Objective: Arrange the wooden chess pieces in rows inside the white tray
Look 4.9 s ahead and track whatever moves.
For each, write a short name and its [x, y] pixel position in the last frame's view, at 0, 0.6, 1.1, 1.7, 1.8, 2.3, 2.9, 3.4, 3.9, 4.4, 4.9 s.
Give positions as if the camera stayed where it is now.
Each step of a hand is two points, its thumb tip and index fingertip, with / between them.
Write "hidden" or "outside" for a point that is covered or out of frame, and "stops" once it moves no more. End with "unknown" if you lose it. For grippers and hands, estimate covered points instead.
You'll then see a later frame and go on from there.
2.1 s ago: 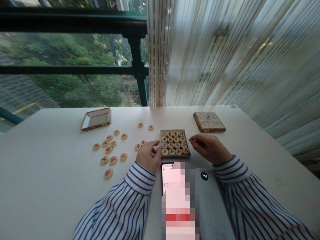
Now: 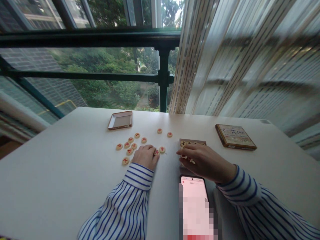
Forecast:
round wooden chess piece with red character: [157, 153] [160, 148] [165, 148] [180, 157] [182, 157] [187, 159] [188, 159] [189, 158] [199, 156] [203, 158] [202, 159]
left hand: [157, 154]/[157, 151] [161, 149]/[159, 145] [166, 151]/[164, 145] [186, 160]/[178, 154] [187, 161]/[179, 155] [189, 160]/[184, 159] [187, 158]/[186, 156] [188, 158]/[186, 156] [182, 155]/[180, 153] [181, 159]/[179, 154] [181, 162]/[179, 155]
right hand: [183, 160]/[178, 157] [184, 159]/[178, 155] [187, 158]/[181, 155] [200, 159]/[194, 156] [200, 161]/[193, 157] [192, 165]/[187, 160] [193, 166]/[188, 159] [193, 166]/[189, 159] [200, 162]/[196, 158] [205, 163]/[201, 161] [204, 165]/[202, 163]

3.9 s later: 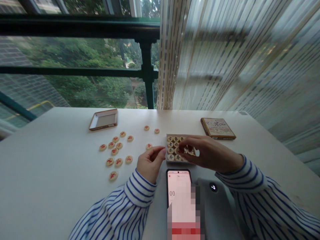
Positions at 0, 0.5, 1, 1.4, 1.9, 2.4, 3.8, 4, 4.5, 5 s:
round wooden chess piece with red character: [181, 149] [186, 150] [186, 152] [186, 153] [186, 154] [186, 154] [185, 155] [185, 155] [185, 156] [185, 158]
left hand: [167, 150]/[165, 148] [167, 154]/[165, 149] [168, 157]/[166, 150] stops
right hand: [183, 155]/[180, 151] [189, 155]/[186, 154] [189, 157]/[187, 156] [187, 158]/[187, 157] [187, 159]/[188, 159] [188, 159]/[189, 159] [188, 159]/[187, 159] [188, 159]/[188, 159] [188, 159]/[188, 158] [194, 151]/[193, 153]

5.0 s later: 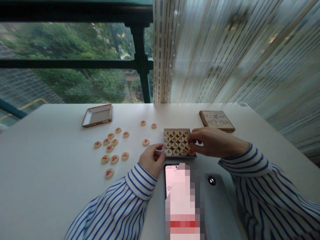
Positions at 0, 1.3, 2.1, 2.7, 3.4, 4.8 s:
left hand: [165, 152]/[164, 146] [165, 149]/[164, 147] [108, 134]/[108, 133] [107, 150]/[109, 144] [116, 159]/[117, 153] [115, 155]/[115, 145]
right hand: [192, 145]/[191, 147] [186, 141]/[186, 143] [162, 140]/[161, 141] [141, 148]/[141, 149] [129, 157]/[129, 155] [132, 157]/[132, 154]

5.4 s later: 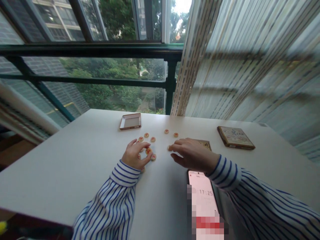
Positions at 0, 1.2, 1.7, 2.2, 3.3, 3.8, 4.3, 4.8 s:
round wooden chess piece with red character: [149, 151] [174, 152] [184, 150] [191, 149] [193, 150] stops
left hand: [150, 152]/[150, 146] [175, 154]/[176, 147] [186, 153]/[188, 146] [193, 152]/[194, 144] [194, 157]/[192, 146] [194, 153]/[191, 147] [191, 150]/[191, 147] [194, 153]/[193, 146]
right hand: [174, 155]/[171, 153] [198, 152]/[195, 152] [202, 152]/[197, 151] [203, 150]/[200, 151] [197, 149]/[193, 148] [198, 149]/[193, 145] [197, 151]/[194, 148] [196, 150]/[195, 150]

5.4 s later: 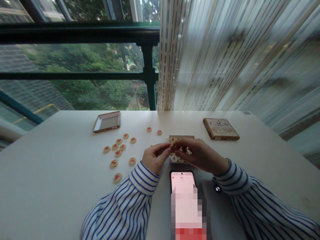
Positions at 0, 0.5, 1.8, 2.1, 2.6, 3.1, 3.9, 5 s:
round wooden chess piece with red character: [174, 147] [173, 150] [181, 154] [181, 155] [181, 156] stops
left hand: [173, 149]/[173, 145] [172, 147]/[172, 147] [167, 148]/[166, 145] [167, 149]/[166, 146] [167, 149]/[167, 147] [167, 149]/[167, 146] [167, 149]/[167, 147] [164, 146]/[163, 143]
right hand: [177, 152]/[173, 149] [175, 154]/[173, 150] [183, 157]/[182, 154] [182, 159]/[182, 155] [183, 160]/[183, 157] [183, 160]/[184, 157] [183, 160]/[183, 159] [185, 150]/[182, 149]

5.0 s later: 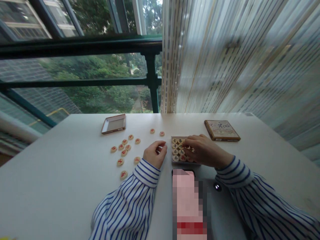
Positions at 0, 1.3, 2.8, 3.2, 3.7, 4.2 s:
round wooden chess piece with red character: [138, 141] [138, 141] [141, 137] [145, 136] [155, 138] [164, 139]
left hand: [167, 146]/[166, 143] [137, 143]/[137, 136] [142, 137]/[143, 133] [147, 137]/[149, 134] [156, 139]/[158, 134] [164, 141]/[166, 135]
right hand: [186, 150]/[183, 149] [153, 138]/[151, 138] [159, 137]/[156, 136] [166, 137]/[162, 135] [176, 139]/[173, 136] [181, 139]/[177, 135]

